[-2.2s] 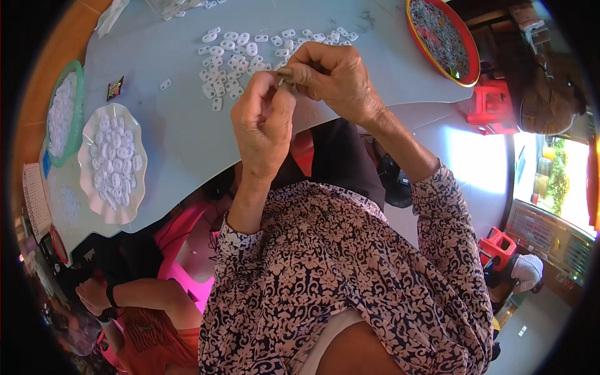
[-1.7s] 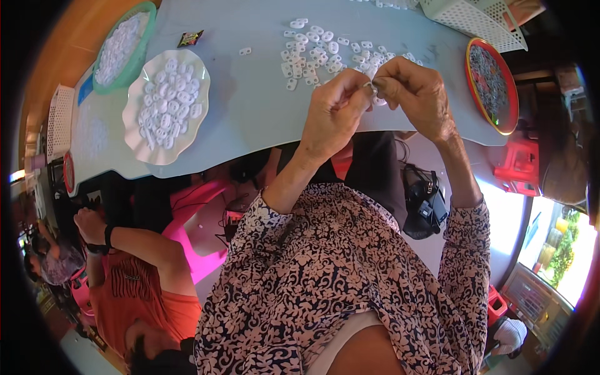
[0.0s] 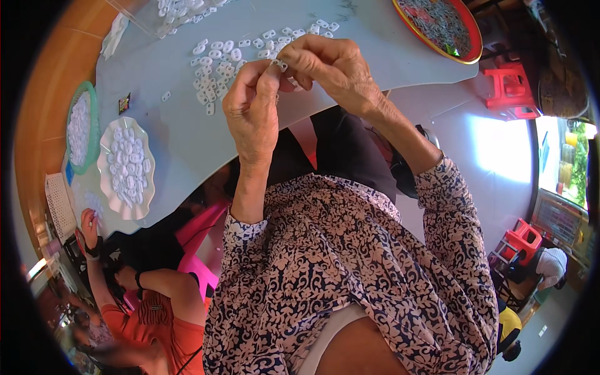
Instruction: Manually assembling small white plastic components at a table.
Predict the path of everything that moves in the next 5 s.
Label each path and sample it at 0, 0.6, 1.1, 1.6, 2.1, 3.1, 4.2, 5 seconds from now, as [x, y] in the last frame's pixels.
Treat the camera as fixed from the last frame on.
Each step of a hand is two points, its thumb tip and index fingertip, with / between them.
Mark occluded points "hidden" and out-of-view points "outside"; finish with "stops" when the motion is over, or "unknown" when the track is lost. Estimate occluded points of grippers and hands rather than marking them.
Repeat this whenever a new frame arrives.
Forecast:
small white plastic two-hole insert: [280, 65] [299, 51] [283, 66] [263, 65] [261, 65] [261, 66] [261, 62] hidden
white oval plastic shell: hidden hidden [274, 67] [254, 70] [258, 71] [255, 68] [252, 59] [263, 64]
left hand: [274, 66]/[283, 67] [293, 88]/[292, 74] [273, 78]/[267, 72] [241, 69]/[255, 67] [251, 64]/[260, 64] [245, 66]/[256, 58] [243, 59]/[251, 62] [253, 62]/[258, 68]
right hand: [285, 59]/[283, 64] [307, 54]/[305, 48] [291, 63]/[287, 64] [272, 65]/[266, 68] [269, 65]/[263, 64] [267, 66]/[259, 64] [272, 72]/[263, 55] [270, 74]/[263, 53]

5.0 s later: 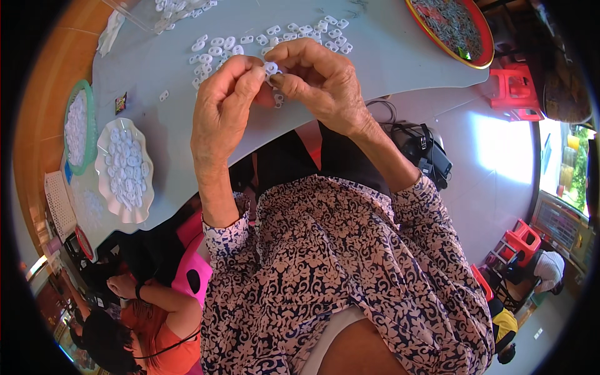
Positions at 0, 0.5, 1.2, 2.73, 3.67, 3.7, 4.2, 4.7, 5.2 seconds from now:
white oval plastic shell: [270, 69] [268, 75] [273, 81] hidden hidden hidden hidden hidden hidden
small white plastic two-hole insert: hidden hidden hidden hidden [250, 46] [251, 46] [238, 70] [244, 77] [244, 84]
left hand: [260, 68]/[265, 73] [254, 65]/[257, 79] [259, 71]/[267, 89] [237, 85]/[259, 103] [202, 79]/[229, 95] [202, 79]/[229, 94] [234, 74]/[241, 72] [237, 76]/[248, 72] [236, 84]/[247, 85]
right hand: [277, 80]/[270, 58] [269, 90]/[265, 65] [267, 94]/[275, 73] outside [255, 39]/[261, 35] [255, 40]/[261, 36] [250, 65]/[247, 63] [277, 22]/[273, 21] outside/[314, 3]

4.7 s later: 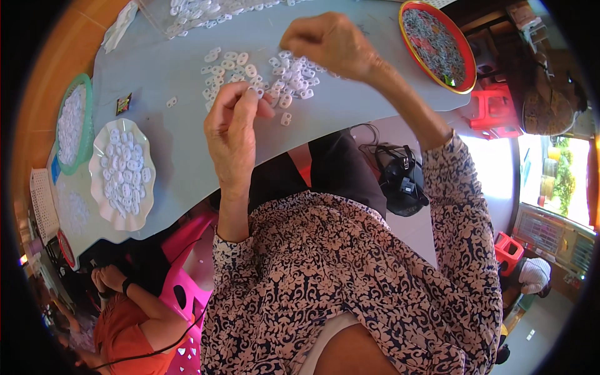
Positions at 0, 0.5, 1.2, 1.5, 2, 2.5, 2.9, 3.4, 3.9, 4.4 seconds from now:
small white plastic two-hole insert: [257, 92] [257, 99] [262, 98] [263, 98] [264, 98] [273, 94] stops
left hand: [252, 90]/[260, 88] [250, 97]/[260, 99] [254, 98]/[264, 98] [254, 97]/[264, 99] [256, 96]/[265, 99] [268, 94]/[277, 97] [273, 99]/[277, 105] [272, 95]/[279, 101] [277, 93]/[283, 98] [270, 93]/[280, 97]
right hand: [290, 43]/[286, 41] [324, 24]/[321, 27] [334, 33]/[335, 34] [331, 30]/[329, 27] [323, 33]/[319, 30] [288, 83]/[275, 73] [287, 91]/[277, 79] [285, 86]/[278, 84] [278, 80]/[283, 87] [278, 85]/[279, 87]

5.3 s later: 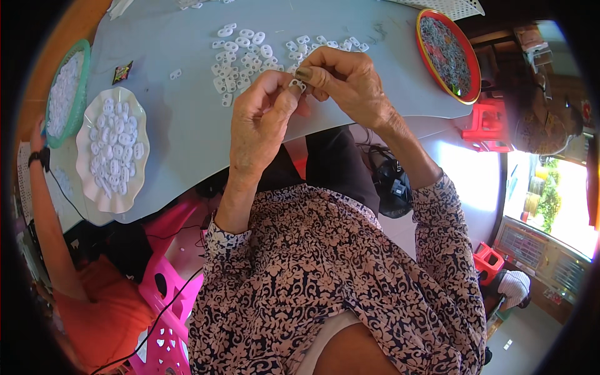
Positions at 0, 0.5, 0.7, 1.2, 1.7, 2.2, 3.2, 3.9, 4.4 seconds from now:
small white plastic two-hole insert: [298, 84] [290, 78] [290, 76] [303, 75] [302, 78] [305, 73] [308, 74] hidden hidden
white oval plastic shell: hidden hidden hidden hidden hidden [297, 67] [295, 65] [306, 68] [315, 68]
left hand: [295, 85]/[301, 89] [286, 83]/[292, 86] [286, 80]/[292, 81] [260, 55]/[255, 51] [265, 57]/[263, 51] [295, 66]/[294, 67] [291, 62]/[290, 56] [299, 59]/[302, 56] [309, 60]/[307, 57]
right hand: [302, 73]/[302, 78] [293, 70]/[293, 76] [298, 75]/[294, 76] [305, 80]/[303, 79] [309, 83]/[303, 79] [316, 75]/[308, 73] [315, 76]/[307, 66] [314, 80]/[311, 60] [317, 80]/[315, 59]

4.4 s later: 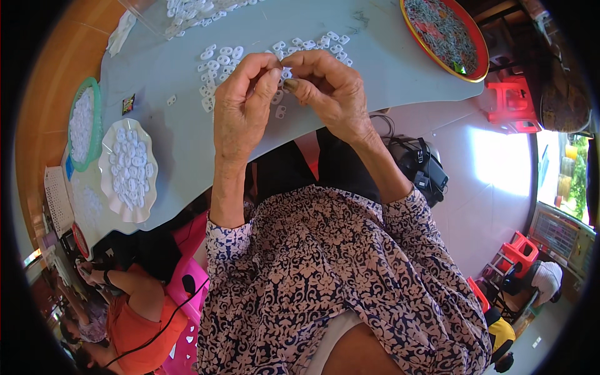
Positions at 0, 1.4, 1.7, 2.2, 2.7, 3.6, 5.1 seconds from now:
white oval plastic shell: [286, 74] [283, 84] [286, 81] [285, 83] [287, 89] [290, 91] hidden
left hand: [276, 69]/[276, 65] [271, 75]/[270, 90] [274, 75]/[275, 89] [275, 75]/[276, 91] [274, 79]/[271, 95] [276, 81]/[279, 100] [270, 93]/[283, 105]
right hand: [293, 85]/[287, 65] [283, 95]/[279, 73] [289, 92]/[284, 70] [286, 95]/[281, 74] [282, 103]/[285, 80] [297, 83]/[288, 82] [278, 48]/[274, 43]

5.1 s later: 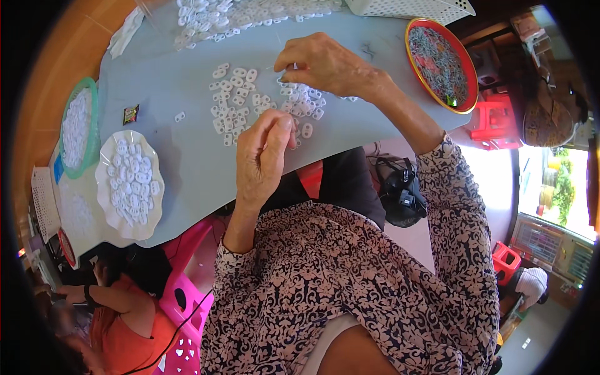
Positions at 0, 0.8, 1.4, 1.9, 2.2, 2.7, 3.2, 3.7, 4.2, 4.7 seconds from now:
small white plastic two-hole insert: hidden hidden hidden [270, 95] [274, 104] [276, 107] [278, 111] [280, 114] [281, 106] [275, 110]
left hand: [284, 120]/[293, 130] [290, 121]/[294, 133] [293, 123]/[299, 132] [261, 108]/[273, 115] [270, 110]/[272, 109] [269, 106]/[286, 119] [277, 108]/[280, 106] [279, 113]/[286, 120] [275, 113]/[279, 105] [269, 115]/[276, 110]
right hand: [287, 72]/[283, 66] [283, 78]/[278, 74] [257, 88]/[253, 84] [277, 88]/[274, 89] [282, 100]/[276, 99] [286, 108]/[278, 103] [287, 104]/[285, 98] [335, 55]/[335, 52] [337, 41]/[333, 38] [339, 41]/[337, 44]

